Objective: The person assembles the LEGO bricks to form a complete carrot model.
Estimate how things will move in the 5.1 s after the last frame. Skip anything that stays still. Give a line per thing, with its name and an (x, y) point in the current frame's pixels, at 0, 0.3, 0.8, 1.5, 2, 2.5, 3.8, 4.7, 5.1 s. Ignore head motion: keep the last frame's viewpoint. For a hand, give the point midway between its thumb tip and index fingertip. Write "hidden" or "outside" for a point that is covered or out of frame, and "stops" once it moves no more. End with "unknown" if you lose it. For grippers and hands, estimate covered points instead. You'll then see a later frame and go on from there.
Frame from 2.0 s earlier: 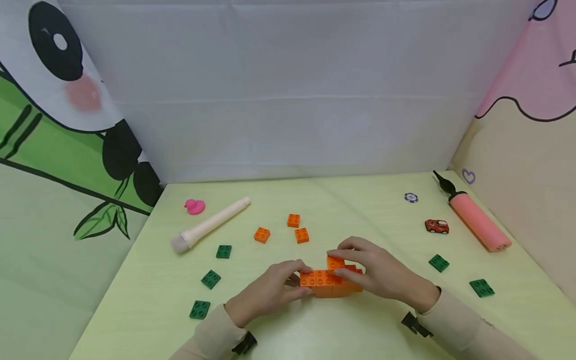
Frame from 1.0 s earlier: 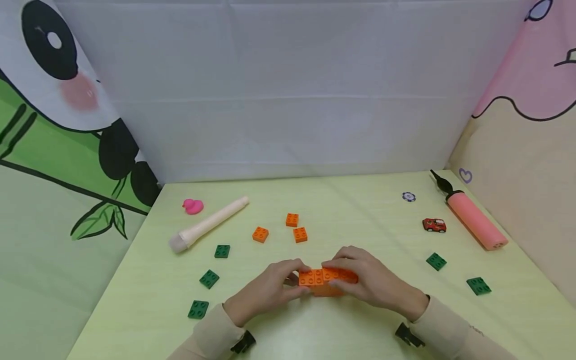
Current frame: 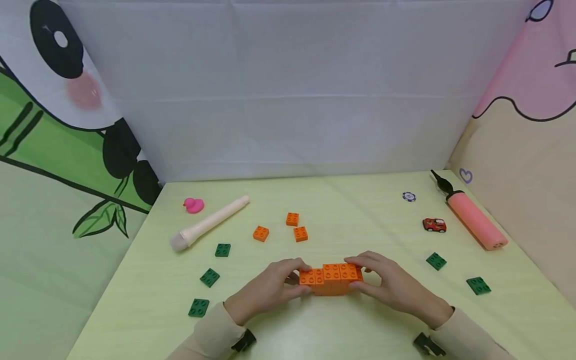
orange square brick: (261, 233) (261, 233) (262, 233) (265, 234) (300, 261) (312, 272) stops
left hand: (304, 282) (304, 281) (257, 235) (257, 238) (296, 258) (308, 273) (310, 273) (295, 231) (293, 233)

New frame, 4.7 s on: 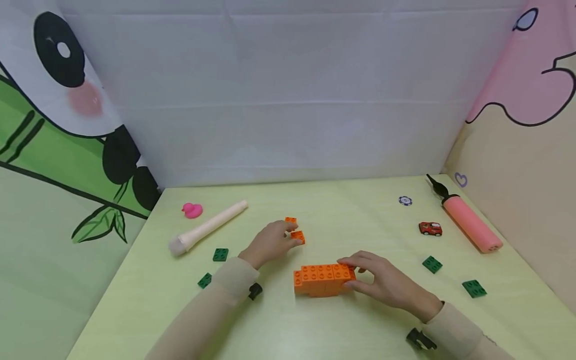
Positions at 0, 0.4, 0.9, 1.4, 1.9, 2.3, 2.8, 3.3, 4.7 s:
orange square brick: (298, 238) (298, 237) (313, 241) (333, 266) stops
orange square brick: (291, 221) (291, 221) (291, 221) (291, 221) (291, 221) (291, 221) (291, 221) (291, 223) (306, 261)
left hand: (293, 234) (291, 237) (307, 243) (325, 268) (325, 269) (324, 270) (324, 267) (290, 225) (302, 260)

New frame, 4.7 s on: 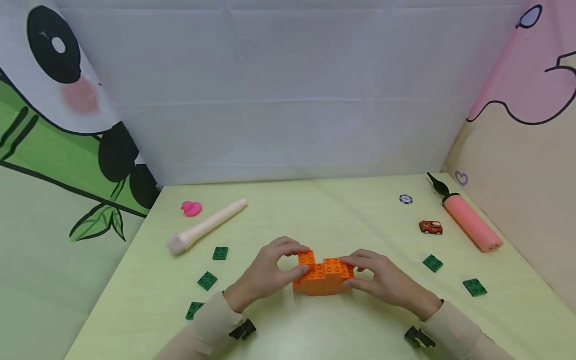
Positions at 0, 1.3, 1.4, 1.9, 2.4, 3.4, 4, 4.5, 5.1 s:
orange square brick: (307, 260) (317, 267) stops
green square brick: (193, 310) (193, 310) (193, 310) (196, 309) (197, 309) (269, 273) (305, 262) stops
left hand: (303, 259) (313, 269) (313, 269) (276, 274) (203, 307) (269, 272) (307, 261) stops

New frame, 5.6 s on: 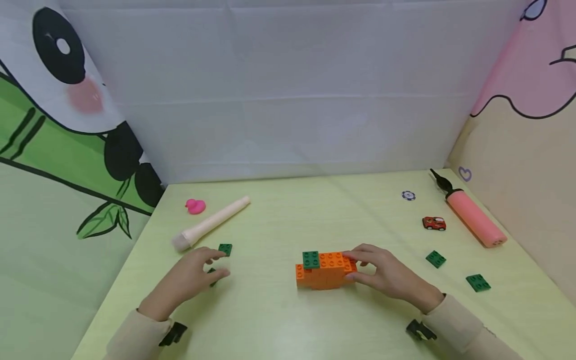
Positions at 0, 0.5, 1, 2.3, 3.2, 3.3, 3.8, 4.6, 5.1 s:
green square brick: (212, 277) (212, 276) (224, 267) (327, 259) stops
green square brick: (225, 249) (225, 249) (225, 249) (225, 249) (225, 249) (225, 249) (225, 249) (232, 251) (290, 240)
left hand: (223, 263) (208, 275) (223, 264) (323, 258) (323, 260) (319, 260) (234, 252) (227, 251) (284, 242)

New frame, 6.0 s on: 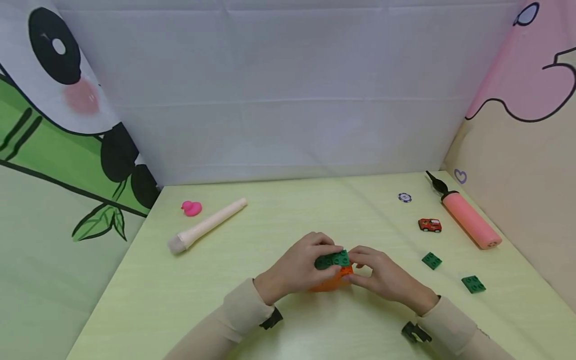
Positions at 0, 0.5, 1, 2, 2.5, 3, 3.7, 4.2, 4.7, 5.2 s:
green square brick: (431, 260) (431, 260) (431, 260) (431, 260) (431, 260) (432, 260) (353, 239) (295, 258) stops
left hand: (333, 258) (332, 260) (329, 260) (299, 271) stops
right hand: (332, 271) (332, 271) (332, 271) (332, 271) (399, 247) (424, 263) (347, 244) (292, 260) stops

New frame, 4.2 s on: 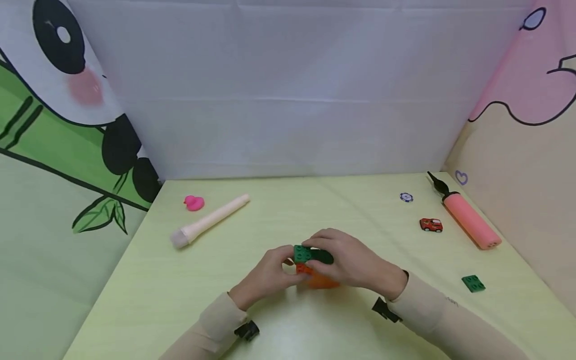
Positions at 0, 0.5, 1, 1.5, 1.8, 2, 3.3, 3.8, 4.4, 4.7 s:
green square brick: (473, 283) (473, 283) (473, 283) (473, 283) (473, 283) (473, 283) (473, 283) (473, 283) (471, 281) (425, 255)
right hand: (297, 256) (299, 256) (298, 260) (297, 257) (297, 260) (297, 260) (324, 252) (452, 261) (457, 280) (414, 258)

